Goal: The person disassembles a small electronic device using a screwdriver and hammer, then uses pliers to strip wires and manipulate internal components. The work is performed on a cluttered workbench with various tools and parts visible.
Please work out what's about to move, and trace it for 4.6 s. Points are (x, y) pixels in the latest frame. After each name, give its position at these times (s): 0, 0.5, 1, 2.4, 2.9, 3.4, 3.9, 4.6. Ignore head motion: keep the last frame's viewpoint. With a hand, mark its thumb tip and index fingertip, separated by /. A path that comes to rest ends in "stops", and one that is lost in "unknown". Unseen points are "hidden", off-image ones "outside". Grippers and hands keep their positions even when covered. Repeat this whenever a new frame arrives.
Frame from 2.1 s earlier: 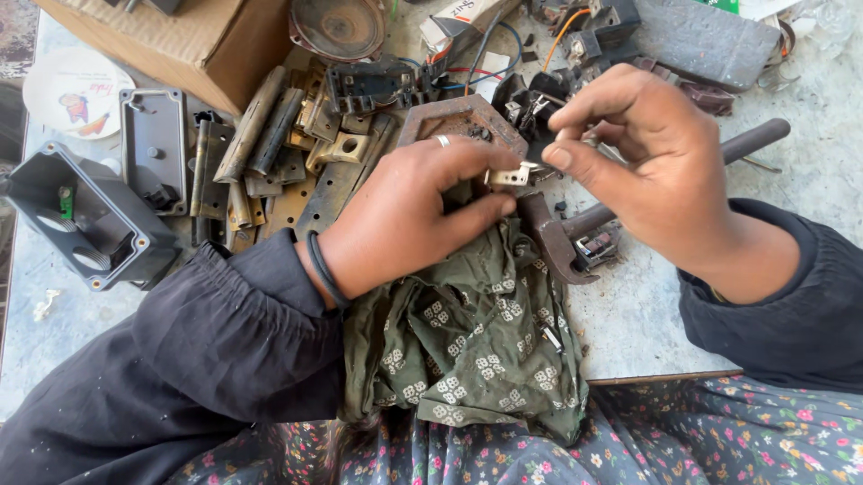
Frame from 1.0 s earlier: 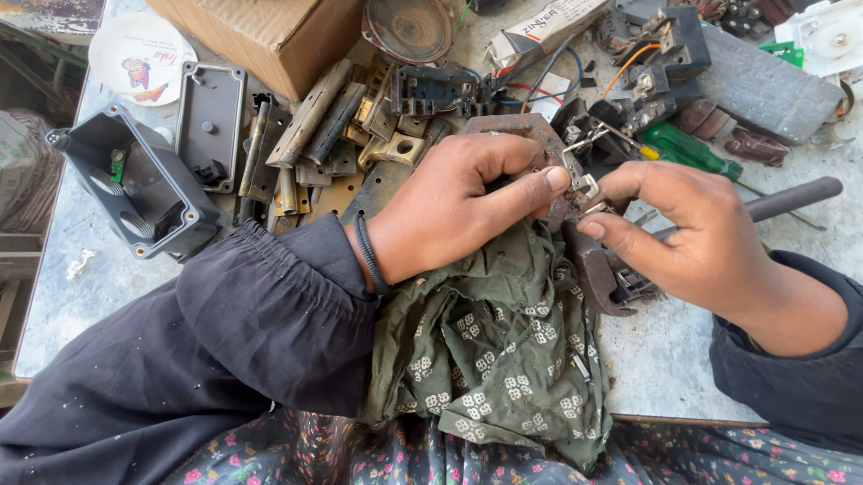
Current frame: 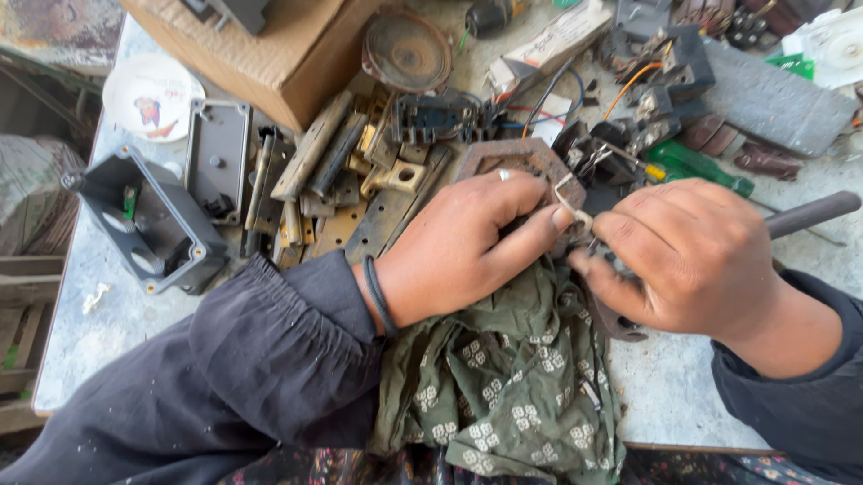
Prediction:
small metal switch mechanism: (577, 218) (582, 253) (587, 268) (620, 225) (615, 171) (616, 193) (612, 221) (617, 270)
green patterned cloth: (502, 377) (502, 377) (502, 377) (530, 362) (534, 349) (518, 364) (521, 368) (534, 360)
metal pliers: hidden hidden hidden hidden (729, 243) (729, 243) (739, 248) (752, 221)
claw hammer: (634, 269) (634, 269) (634, 269) (634, 269) (634, 269) (634, 269) (695, 304) (679, 263)
left hand: (561, 223)/(532, 225) (570, 255)/(559, 236) (577, 267)/(551, 245) (595, 306)/(611, 194) (569, 217)/(561, 174) (569, 230)/(572, 185) (562, 245)/(566, 201) (537, 258)/(609, 232)
right hand: (580, 256)/(604, 223) (594, 249)/(591, 218) (610, 260)/(611, 247) (636, 221)/(642, 209) (724, 194)/(738, 147) (750, 222)/(771, 214) (765, 266)/(769, 243) (758, 237)/(753, 203)

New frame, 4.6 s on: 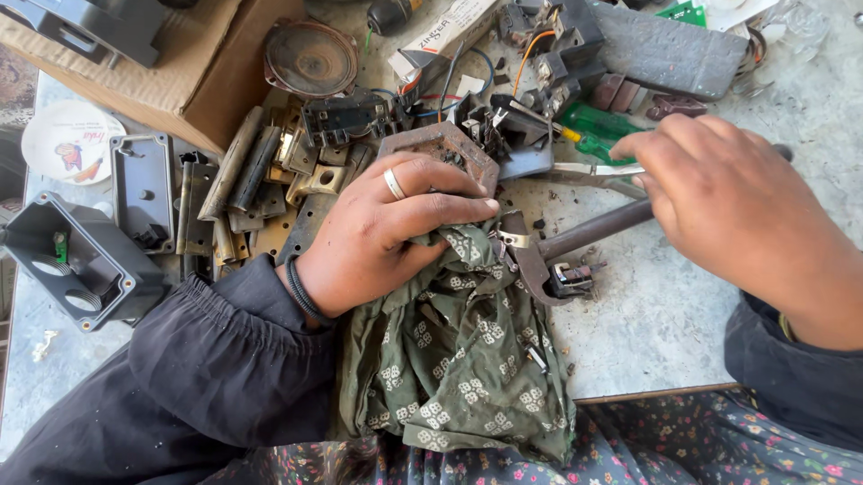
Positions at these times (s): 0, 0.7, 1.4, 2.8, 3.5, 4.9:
small metal switch mechanism: (508, 242) (482, 178) (502, 222) (526, 204) (509, 226) (516, 272)
green patterned cloth: (458, 344) (438, 339) (429, 358) (417, 320) (431, 351) (428, 365)
metal pliers: (614, 172) (582, 169) (528, 218) (565, 210) (530, 238) (507, 271)
left hand: (440, 245)/(487, 209) (451, 205)/(462, 169) (465, 233)/(477, 198) (368, 136)/(403, 133) (477, 236)/(504, 210) (486, 242)/(498, 223)
right hand: (646, 185)/(634, 154) (633, 157)/(618, 147) (545, 269)/(535, 197) (571, 220)/(557, 190) (552, 246)/(541, 216) (567, 225)/(569, 219)

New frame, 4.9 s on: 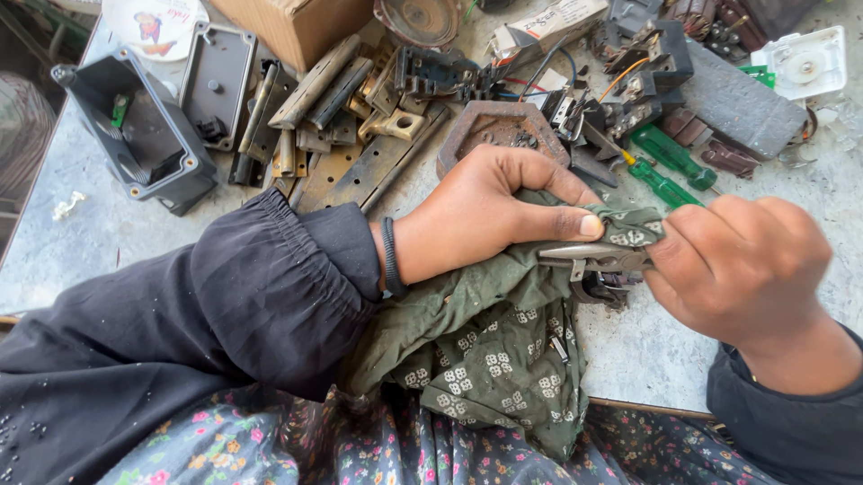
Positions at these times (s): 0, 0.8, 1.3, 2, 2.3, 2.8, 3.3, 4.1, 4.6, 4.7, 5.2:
small metal switch mechanism: (593, 267) (643, 228) (631, 208) (622, 190) (625, 218) (614, 131) (610, 147) (557, 164) (562, 164) stops
green patterned cloth: (485, 330) (492, 330) (496, 328) (494, 324) (493, 329) (501, 308) (513, 312) (508, 332) (510, 336) stops
metal pliers: (620, 256) (689, 243) (675, 217) (698, 217) (671, 219) (691, 194) (660, 191) (618, 204) (640, 191) (635, 187) (640, 197)
left hand: (591, 227)/(597, 215) (582, 226)/(619, 193) (585, 219)/(610, 172) (579, 205)/(592, 156) (580, 225)/(592, 186) (560, 176)/(585, 92) (538, 191)/(586, 154) (599, 229)/(601, 212) (611, 225)/(558, 233) (615, 218)/(545, 230) (611, 214)/(542, 242)
right hand: (648, 239)/(659, 232) (676, 224)/(698, 205) (642, 230)/(689, 192) (629, 251)/(701, 187) (615, 250)/(679, 196) (679, 209)/(718, 196) (646, 205)/(685, 186) (615, 227)/(640, 194) (640, 194)/(667, 133) (634, 198)/(662, 143) (634, 211)/(652, 174)

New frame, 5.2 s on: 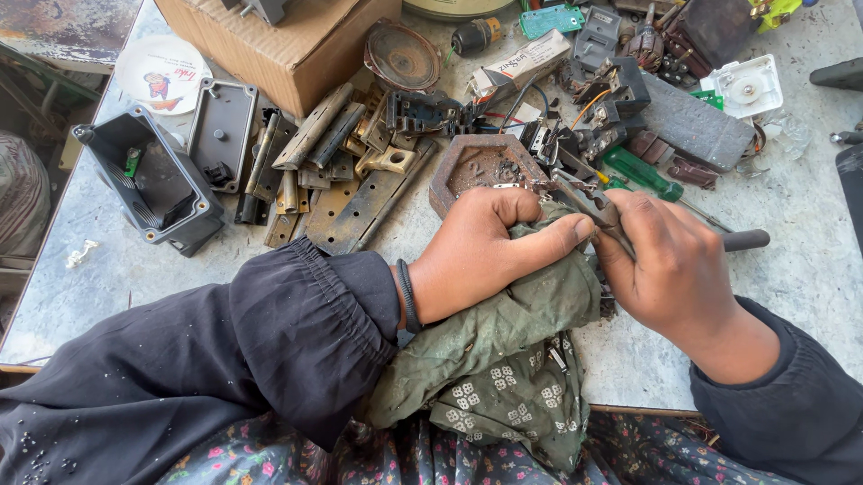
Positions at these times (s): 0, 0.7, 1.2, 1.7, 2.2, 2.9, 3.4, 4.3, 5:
small metal switch mechanism: (533, 187) (581, 155) (543, 175) (619, 146) (557, 184) (523, 176) (529, 184) (537, 217) (563, 185)
green patterned cloth: (492, 353) (489, 354) (503, 332) (487, 341) (523, 310) (512, 314) (496, 331) (496, 340) (483, 320)
metal pliers: (603, 216) (648, 182) (609, 199) (669, 176) (608, 215) (592, 217) (580, 232) (591, 268) (609, 220)
left hand: (576, 232)/(518, 261) (565, 278)/(572, 239) (556, 236)/(585, 204) (534, 262)/(550, 208) (555, 205)/(573, 205) (566, 215)/(565, 206) (553, 246)/(563, 206) (549, 286)/(576, 197) (544, 222)/(548, 196)
right hand: (599, 228)/(611, 195) (627, 208)/(636, 196) (605, 214)/(631, 197) (641, 196)/(664, 187) (594, 227)/(610, 199) (591, 242)/(602, 208) (584, 260)/(588, 224) (579, 299)/(570, 263) (589, 239)/(607, 207)

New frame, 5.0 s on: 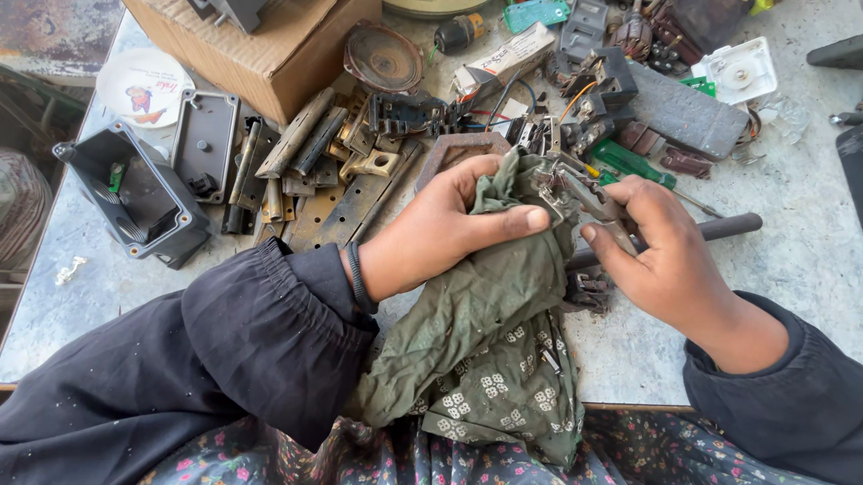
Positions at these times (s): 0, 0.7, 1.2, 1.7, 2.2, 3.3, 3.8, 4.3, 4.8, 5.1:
small metal switch mechanism: (553, 178) (540, 155) (556, 227) (564, 233) (629, 220) (575, 279) (568, 277) (569, 256) (567, 245) (565, 246)
green patterned cloth: (479, 323) (481, 315) (484, 337) (491, 349) (486, 330) (484, 353) (488, 339) (499, 339) stops
metal pliers: (604, 212) (620, 183) (610, 202) (602, 206) stops
left hand: (534, 219)/(539, 190) (533, 195)/(532, 161) (544, 258)/(537, 210) (553, 285)/(541, 237) (553, 225)/(542, 194) (561, 255)/(533, 225) (546, 265)/(537, 212) (547, 272)/(551, 206) (548, 261)/(549, 198) (558, 273)/(554, 208)
right hand: (589, 230)/(606, 196) (629, 214)/(634, 172) (603, 224)/(610, 186) (582, 265)/(575, 213) (628, 236)/(632, 222) (582, 302)/(573, 305) (610, 299)/(605, 267) (570, 293)/(580, 273) (575, 283)/(588, 268) (578, 279)/(591, 262)

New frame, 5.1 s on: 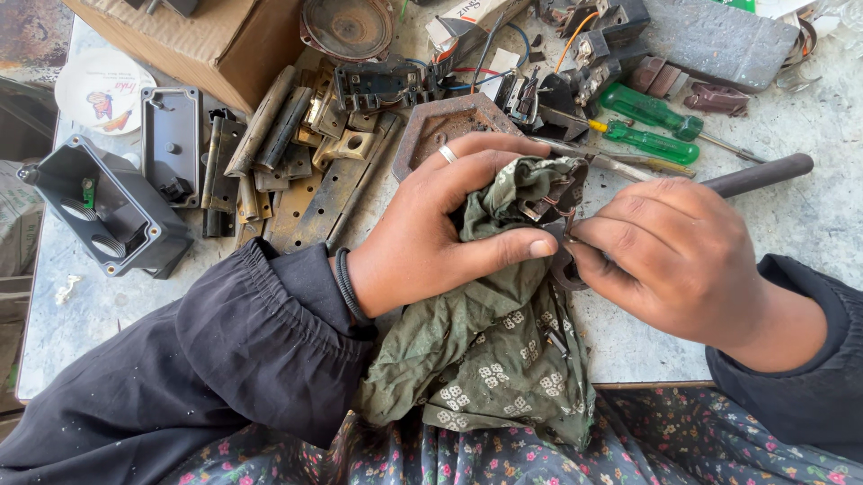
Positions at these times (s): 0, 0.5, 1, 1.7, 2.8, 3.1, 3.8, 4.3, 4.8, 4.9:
small metal switch mechanism: (556, 216) (570, 224) (549, 231) hidden (577, 209) (555, 229) (569, 217) (567, 231) (577, 221) (577, 211)
green patterned cloth: (483, 330) (488, 330) (488, 333) (492, 335) (488, 307) (463, 277) (481, 339) stops
left hand: (545, 251)/(535, 174) (539, 243)/(541, 172) (540, 218)/(528, 171) (533, 212)/(503, 186) (485, 177)/(508, 145) (428, 78)/(439, 119) (545, 253)/(541, 188) (535, 248)/(515, 218) (539, 253)/(469, 235) (535, 243)/(514, 226)
right hand: (579, 248)/(590, 230) (595, 247)/(578, 221) (557, 252)/(573, 227) (527, 265)/(544, 244) (605, 228)/(610, 200) (596, 260)/(596, 235) (583, 265)/(594, 244) (594, 261)/(607, 241) (633, 226)/(618, 233) (645, 215)/(620, 230)

